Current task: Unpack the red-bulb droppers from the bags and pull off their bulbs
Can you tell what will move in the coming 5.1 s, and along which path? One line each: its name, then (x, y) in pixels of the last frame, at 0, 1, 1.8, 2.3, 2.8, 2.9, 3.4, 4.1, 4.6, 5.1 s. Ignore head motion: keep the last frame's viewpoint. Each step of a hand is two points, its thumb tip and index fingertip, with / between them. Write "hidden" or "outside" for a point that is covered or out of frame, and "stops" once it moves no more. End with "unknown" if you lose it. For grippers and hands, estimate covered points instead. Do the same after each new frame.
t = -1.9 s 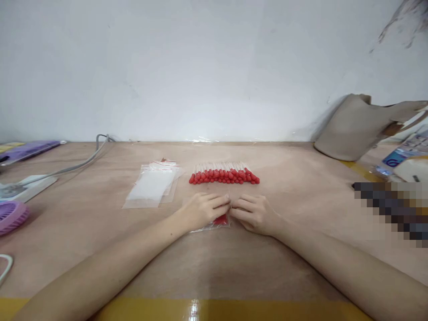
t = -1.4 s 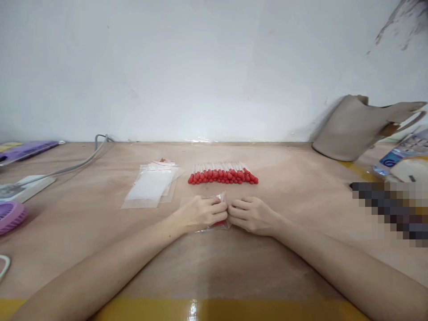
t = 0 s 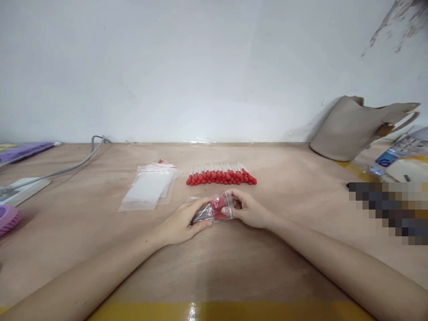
small bunch of red-bulb droppers: (219, 204) (236, 194) (254, 173) (256, 175) (253, 172) stops
bunch of red-bulb droppers: (214, 213) (220, 212) (220, 214) (220, 214) (220, 214) (220, 214) (220, 214) (219, 214) (225, 211) (234, 204)
right hand: (222, 211)/(221, 204) (248, 188)/(245, 186) (260, 178)/(255, 173) (265, 180)/(257, 173) (260, 176)/(256, 173) (259, 177)/(256, 174) (260, 174)/(260, 171) (227, 227)/(225, 211) (231, 216)/(227, 211) (240, 197)/(239, 194)

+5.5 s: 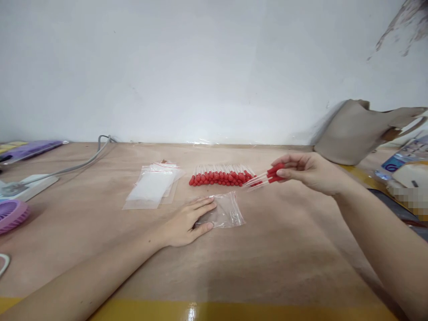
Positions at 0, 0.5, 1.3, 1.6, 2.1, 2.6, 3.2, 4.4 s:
clear zip bag: (223, 210) (222, 210) (222, 210) (222, 210) (222, 210) (216, 212) (214, 213) (146, 187)
bunch of red-bulb droppers: (266, 177) (252, 172) (252, 173) (249, 170) (251, 176) stops
left hand: (212, 225)/(219, 203) (212, 229)/(218, 204) (213, 229)/(218, 204) (213, 229)/(218, 204) (212, 230)/(218, 204) (205, 231)/(215, 202) (206, 205)/(203, 202) (148, 182)/(150, 179)
right hand: (276, 172)/(272, 167) (261, 178)/(250, 171) (255, 176)/(252, 173) (254, 175)/(249, 170) (239, 200)/(233, 194) (232, 226)/(221, 205) (232, 225)/(225, 207) (234, 222)/(225, 208)

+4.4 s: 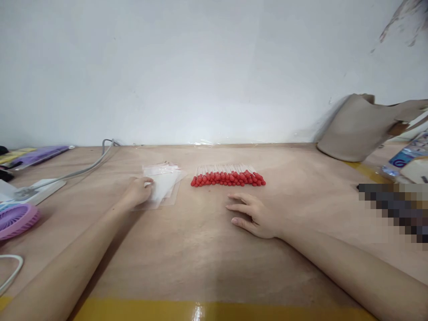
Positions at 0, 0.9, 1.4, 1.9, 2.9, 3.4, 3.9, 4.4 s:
clear zip bag: (148, 189) (140, 192) stops
red rubber dropper bulb: hidden hidden (203, 183) (212, 201) (217, 205) (219, 206) (218, 209) (217, 210)
clear glass dropper tube: hidden hidden (216, 175) (221, 202) (222, 205) (224, 206) (223, 210) (224, 210)
left hand: (150, 184)/(153, 181) (218, 180)/(220, 178) (202, 189)/(207, 184) (203, 205)/(211, 204) (218, 208)/(224, 199) (220, 209)/(224, 205) (220, 212)/(223, 210) (219, 214)/(220, 212)
right hand: (235, 222)/(227, 208) (235, 221)/(227, 210) (239, 203)/(237, 184) (226, 205)/(223, 203) (222, 207)/(219, 206) (225, 208)/(222, 211) (226, 212)/(225, 214) (231, 214)/(227, 210)

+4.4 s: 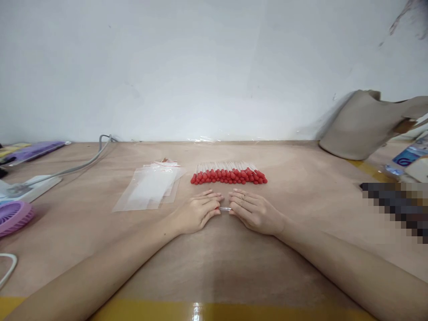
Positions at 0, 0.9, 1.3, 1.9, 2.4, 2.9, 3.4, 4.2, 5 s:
red rubber dropper bulb: (219, 209) (207, 193) (202, 187) stops
clear glass dropper tube: (225, 209) (234, 189) (236, 196) stops
red rubber dropper bulb: hidden hidden hidden (203, 176) (210, 195) (215, 202) (218, 205) (220, 210) (187, 187)
clear glass dropper tube: hidden hidden hidden hidden (225, 192) (227, 202) (226, 205) (225, 210) (239, 187)
left hand: (220, 212)/(221, 210) (192, 185)/(185, 184) (189, 181)/(185, 174) (209, 176)/(207, 176) (202, 198)/(211, 193) (213, 207)/(220, 196) (222, 210)/(226, 200) (220, 213)/(222, 212) (191, 189)/(192, 186)
right hand: (233, 213)/(228, 208) (237, 199)/(236, 200) (231, 212)/(233, 200) (234, 210)/(235, 198) (237, 201)/(238, 175) (234, 206)/(225, 200) (230, 209)/(223, 200) (231, 214)/(226, 209) (248, 194)/(243, 186)

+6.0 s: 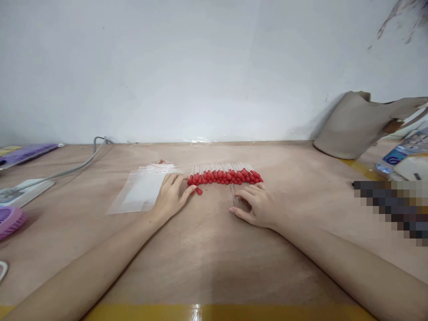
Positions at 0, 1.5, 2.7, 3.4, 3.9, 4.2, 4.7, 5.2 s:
red rubber dropper bulb: hidden (218, 206) (219, 211) (215, 214) (187, 194) (175, 185) (185, 191) (185, 191)
clear glass dropper tube: hidden (228, 206) (224, 211) (224, 214) (232, 192) (240, 187) (238, 192) hidden
left hand: (194, 187)/(190, 180) (208, 212)/(217, 204) (220, 215)/(224, 210) (216, 218)/(222, 212) (193, 191)/(197, 185) (184, 181)/(182, 175) (185, 181)/(184, 180) (198, 188)/(202, 176)
right hand: (233, 209)/(237, 200) (233, 210)/(227, 202) (228, 215)/(225, 212) (231, 218)/(226, 214) (241, 199)/(235, 191) (249, 192)/(245, 192) (243, 195)/(242, 196) (236, 202)/(238, 197)

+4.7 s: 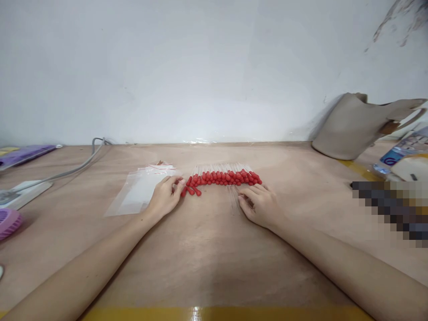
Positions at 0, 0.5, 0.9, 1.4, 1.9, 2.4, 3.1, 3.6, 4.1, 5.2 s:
red rubber dropper bulb: hidden hidden (190, 181) (179, 175) (220, 207) (219, 209) (219, 214) (218, 216) (215, 218) hidden
clear glass dropper tube: hidden hidden (195, 171) (194, 167) (229, 206) (225, 209) (224, 214) (224, 216) (224, 217) (234, 193)
left hand: (184, 182)/(183, 181) (197, 189)/(201, 177) (195, 188)/(199, 178) (184, 180)/(175, 181) (216, 211)/(219, 209) (219, 214)/(225, 205) (219, 216)/(224, 213) (217, 219)/(222, 217) (214, 221)/(220, 218) (185, 182)/(182, 181)
right hand: (242, 196)/(241, 197) (235, 203)/(237, 198) (236, 201)/(234, 190) (239, 196)/(237, 181) (232, 209)/(226, 199) (227, 217)/(222, 206) (229, 217)/(224, 212) (230, 219)/(225, 214) (233, 221)/(225, 217) (229, 205)/(231, 200)

